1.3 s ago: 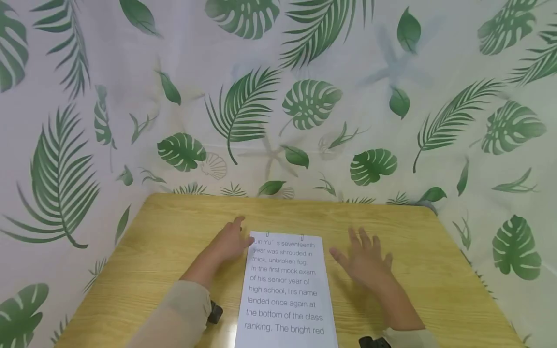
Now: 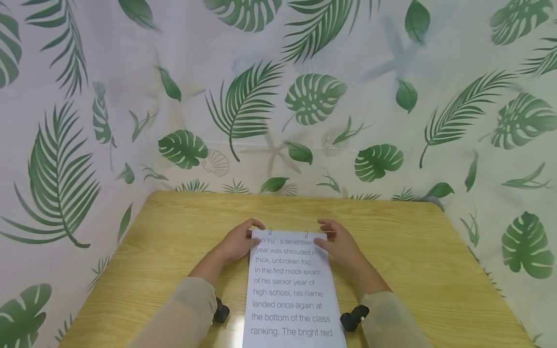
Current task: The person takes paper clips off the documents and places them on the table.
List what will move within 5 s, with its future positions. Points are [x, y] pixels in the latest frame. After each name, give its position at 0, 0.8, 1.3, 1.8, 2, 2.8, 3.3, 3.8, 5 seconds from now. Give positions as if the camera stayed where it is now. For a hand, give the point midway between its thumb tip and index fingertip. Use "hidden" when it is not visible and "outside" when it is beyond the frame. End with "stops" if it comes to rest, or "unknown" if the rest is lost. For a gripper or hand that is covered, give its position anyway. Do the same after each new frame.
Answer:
reddish paper clip: [306, 234] [310, 234] [310, 235] [315, 231] [324, 230] [355, 231] hidden hidden hidden
right hand: [322, 225] [315, 229] [315, 231] [319, 228] [324, 227] [352, 229] [365, 239] [367, 240] [355, 214]

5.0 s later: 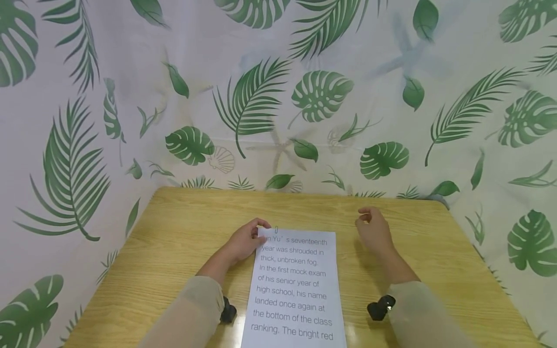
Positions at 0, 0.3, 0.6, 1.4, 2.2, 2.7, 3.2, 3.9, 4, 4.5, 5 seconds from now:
green paper clip: [277, 230] [277, 230] [277, 230] hidden [281, 228] [297, 220] [318, 221] [364, 227] [371, 230] [382, 240] [383, 243]
right hand: [360, 211] [332, 209] [301, 217] [284, 228] [288, 223] [300, 217] [320, 218] [360, 224] [365, 227] [380, 238] [381, 237]

